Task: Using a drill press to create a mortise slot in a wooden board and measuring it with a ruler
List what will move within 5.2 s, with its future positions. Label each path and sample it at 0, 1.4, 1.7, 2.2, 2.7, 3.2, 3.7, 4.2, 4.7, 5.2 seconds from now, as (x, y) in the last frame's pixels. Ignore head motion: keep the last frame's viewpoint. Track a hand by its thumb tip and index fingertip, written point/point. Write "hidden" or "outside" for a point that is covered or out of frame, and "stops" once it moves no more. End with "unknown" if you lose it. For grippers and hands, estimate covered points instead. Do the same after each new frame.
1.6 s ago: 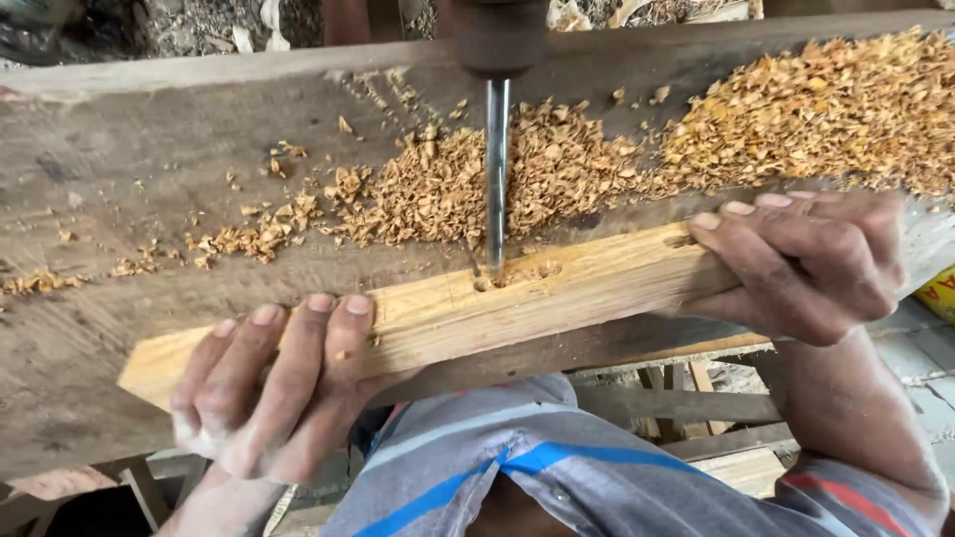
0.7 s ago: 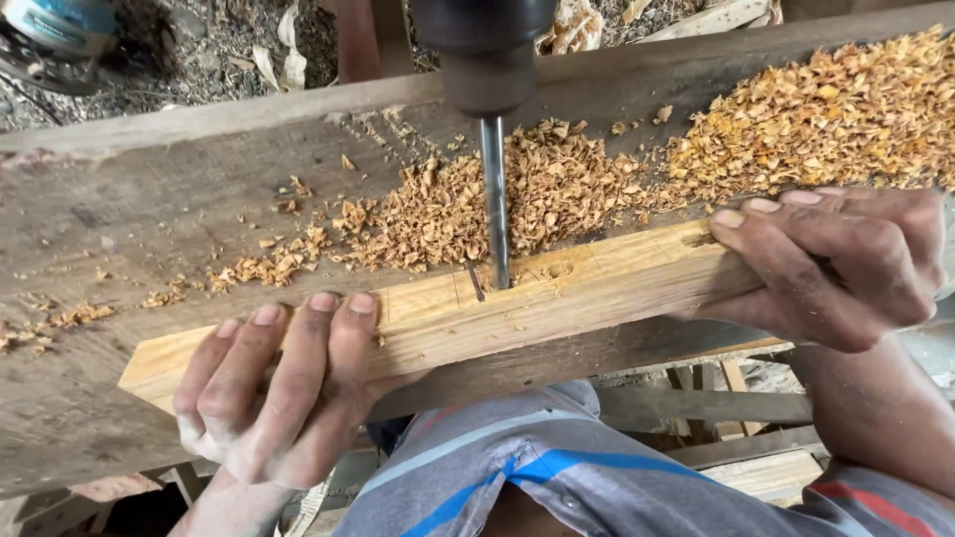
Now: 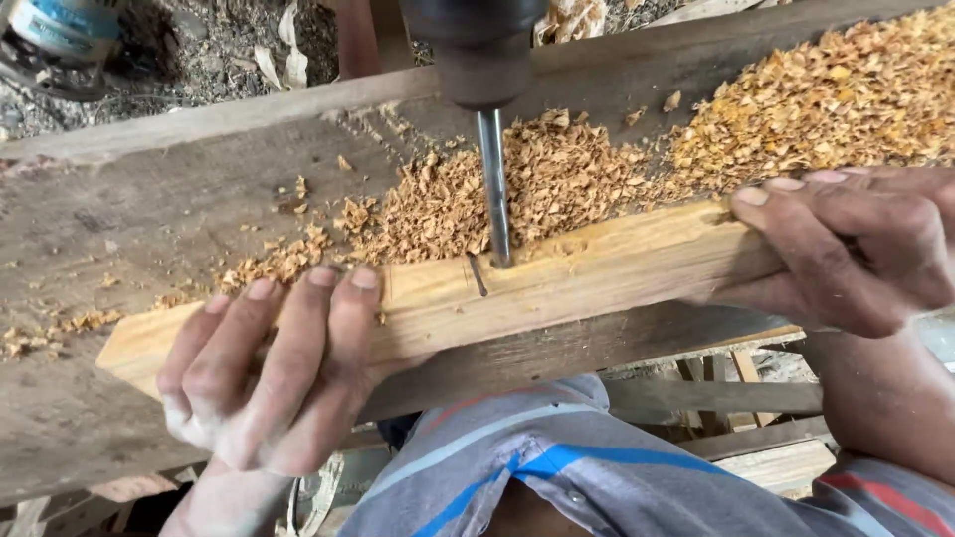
light wooden board with mortise slots: (503, 294) (507, 302) (499, 294) (505, 323) (460, 397) (472, 357) (486, 326) (481, 320) (472, 316) (473, 313)
left hand: (357, 274)/(364, 290) (352, 332)/(353, 309) (361, 345)/(345, 290) (366, 334)/(357, 322) (562, 414)/(578, 360) (419, 370)/(418, 354) (420, 330)/(421, 309) (409, 358)/(416, 304) (408, 327)/(405, 299) (400, 331)/(406, 288)
right hand: (682, 301)/(747, 194) (702, 254)/(725, 211) (680, 272)/(736, 200) (671, 299)/(729, 229) (602, 374)/(609, 336) (616, 349)/(639, 297) (646, 318)/(685, 243) (636, 307)/(690, 241) (644, 308)/(695, 229) (646, 305)/(706, 214)

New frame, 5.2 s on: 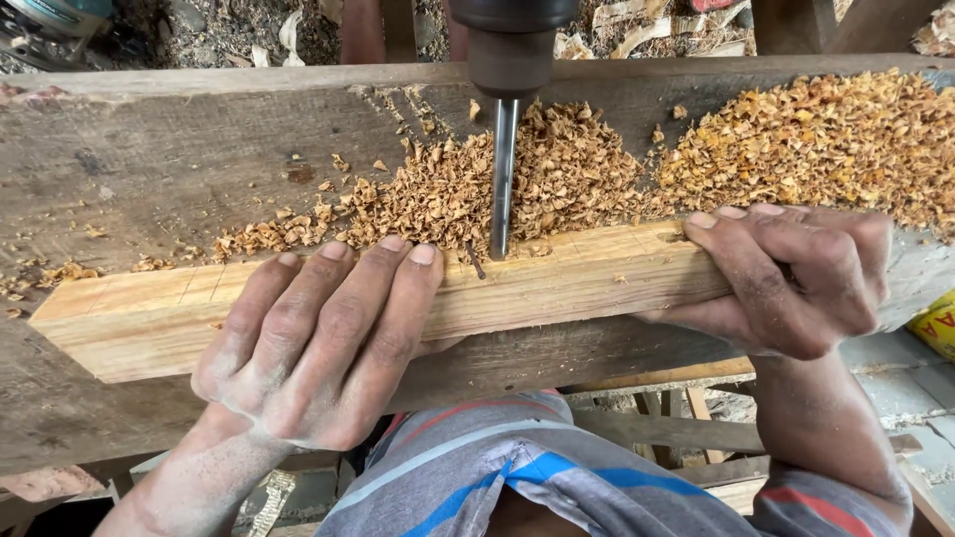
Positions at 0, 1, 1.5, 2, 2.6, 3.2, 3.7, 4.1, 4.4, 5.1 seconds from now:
light wooden board with mortise slots: (482, 289) (483, 296) (486, 295) (493, 291) (495, 288) (492, 274) (499, 294) (503, 288) (509, 276) (505, 272)
left hand: (419, 289)/(427, 251) (428, 295)/(424, 276) (428, 293)/(429, 275) (434, 288)/(433, 268) (432, 281)/(435, 261) (430, 271)/(440, 244) (434, 295)/(435, 281) (446, 282)/(445, 265) (454, 266)/(461, 245) (447, 255)/(451, 250)
right hand: (640, 301)/(701, 220) (617, 323)/(673, 240) (614, 322)/(675, 237) (618, 323)/(676, 235) (626, 319)/(681, 233) (622, 311)/(688, 223) (647, 332)/(678, 230) (641, 333)/(688, 224) (646, 321)/(706, 217) (641, 315)/(703, 216)

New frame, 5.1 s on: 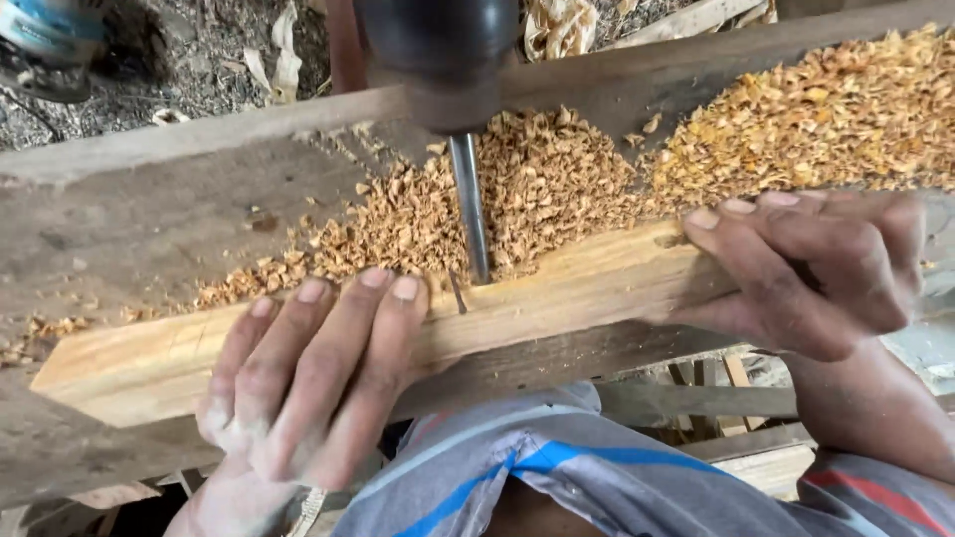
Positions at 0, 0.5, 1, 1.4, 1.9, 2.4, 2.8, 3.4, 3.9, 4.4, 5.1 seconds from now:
light wooden board with mortise slots: (477, 307) (477, 313) (471, 322) (478, 316) (474, 311) (466, 320) (473, 325) (482, 328) (458, 332) (462, 328) (474, 325)
left hand: (410, 302)/(413, 297) (402, 305)/(407, 302) (400, 319)/(401, 313) (409, 318)/(408, 310) (402, 322)/(406, 298) (388, 325)/(400, 302) (392, 333)/(404, 311) (409, 327)/(412, 318) (383, 331)/(385, 325) (381, 318)/(388, 316) (395, 317)/(405, 304)
right hand: (634, 334)/(695, 222) (639, 329)/(688, 227) (637, 337)/(686, 235) (644, 318)/(676, 230) (660, 321)/(679, 226) (628, 332)/(687, 233) (642, 336)/(682, 245) (656, 345)/(688, 249) (629, 348)/(666, 250) (642, 339)/(671, 234) (638, 330)/(696, 233)

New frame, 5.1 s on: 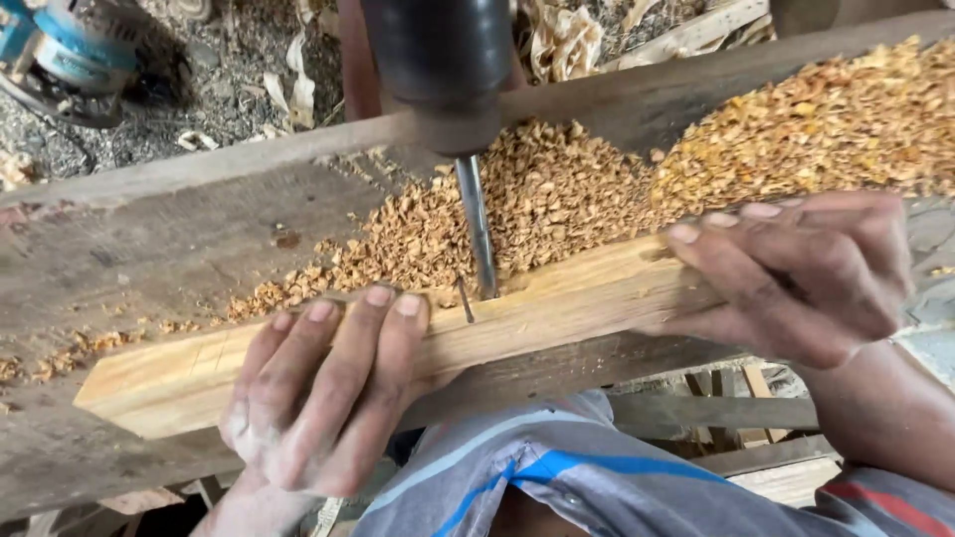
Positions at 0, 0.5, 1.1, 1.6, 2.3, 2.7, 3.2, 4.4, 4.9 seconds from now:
light wooden board with mortise slots: (479, 322) (515, 306) (481, 320) (492, 327) (470, 378) (484, 404) (463, 384) (470, 305) (496, 305)
left hand: (405, 314)/(414, 302) (437, 362)/(404, 375) (435, 363)/(362, 375) (389, 355)/(403, 356) (390, 410)/(391, 415) (426, 463)/(382, 412) (407, 445)/(366, 386) (378, 334)/(377, 296) (404, 315)/(405, 294)
right hand: (638, 327)/(691, 233) (673, 320)/(727, 223) (646, 346)/(674, 235) (662, 320)/(692, 239) (615, 375)/(650, 307) (577, 430)/(599, 346) (593, 382)/(604, 314) (613, 309)/(616, 242) (633, 316)/(645, 235)

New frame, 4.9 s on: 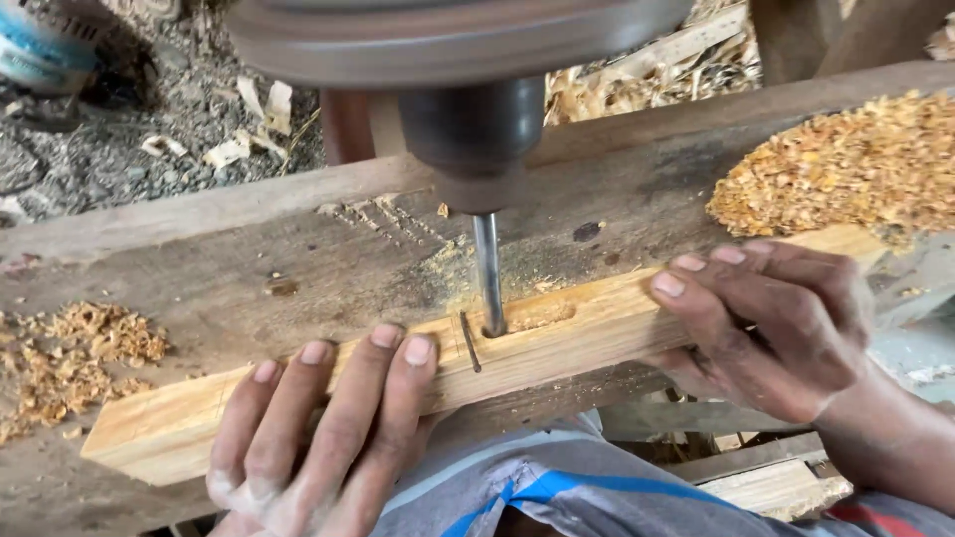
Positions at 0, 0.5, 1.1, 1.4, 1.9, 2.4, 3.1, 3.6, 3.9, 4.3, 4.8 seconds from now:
light wooden board with mortise slots: (515, 345) (468, 356) (517, 333) (509, 348) (468, 355) (530, 335) (460, 373) (471, 491) (480, 502) (478, 478) (493, 423)
left hand: (420, 357)/(422, 336) (385, 428)/(361, 358) (415, 403)/(419, 335) (420, 429)/(401, 345) (370, 415)/(358, 348) (419, 409)/(426, 340) (398, 442)/(362, 378) (422, 533)/outside outside (419, 525)/(430, 536) (431, 500)/(407, 431)
right hand: (652, 355)/(665, 274) (612, 369)/(614, 288) (660, 316)/(666, 261) (626, 354)/(654, 278) (596, 356)/(618, 280) (648, 350)/(670, 268) (599, 336)/(611, 311) (611, 466)/(609, 492) (622, 482)/(606, 495) (616, 461)/(616, 466) (610, 405)/(635, 349)

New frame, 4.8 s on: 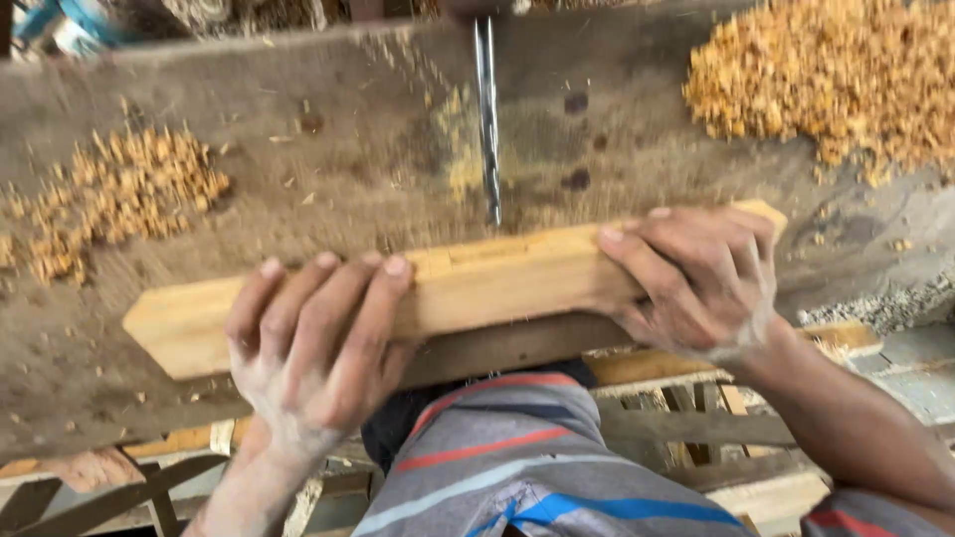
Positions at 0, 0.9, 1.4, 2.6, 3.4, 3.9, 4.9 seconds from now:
light wooden board with mortise slots: (477, 282) (507, 272) (460, 280) (452, 280) (511, 269) (502, 341) (499, 335)
left hand: (416, 325)/(399, 268) (427, 184)/(429, 181) (383, 218)/(384, 192) (377, 219)/(395, 190) (444, 241)/(457, 203) (463, 390)/(470, 396) (453, 416)/(466, 437)
right hand: (589, 292)/(609, 230) (636, 213)/(645, 164) (601, 189)/(608, 162) (634, 195)/(605, 161) (659, 231)/(660, 178) (650, 362)/(635, 360) (655, 390)/(637, 400)

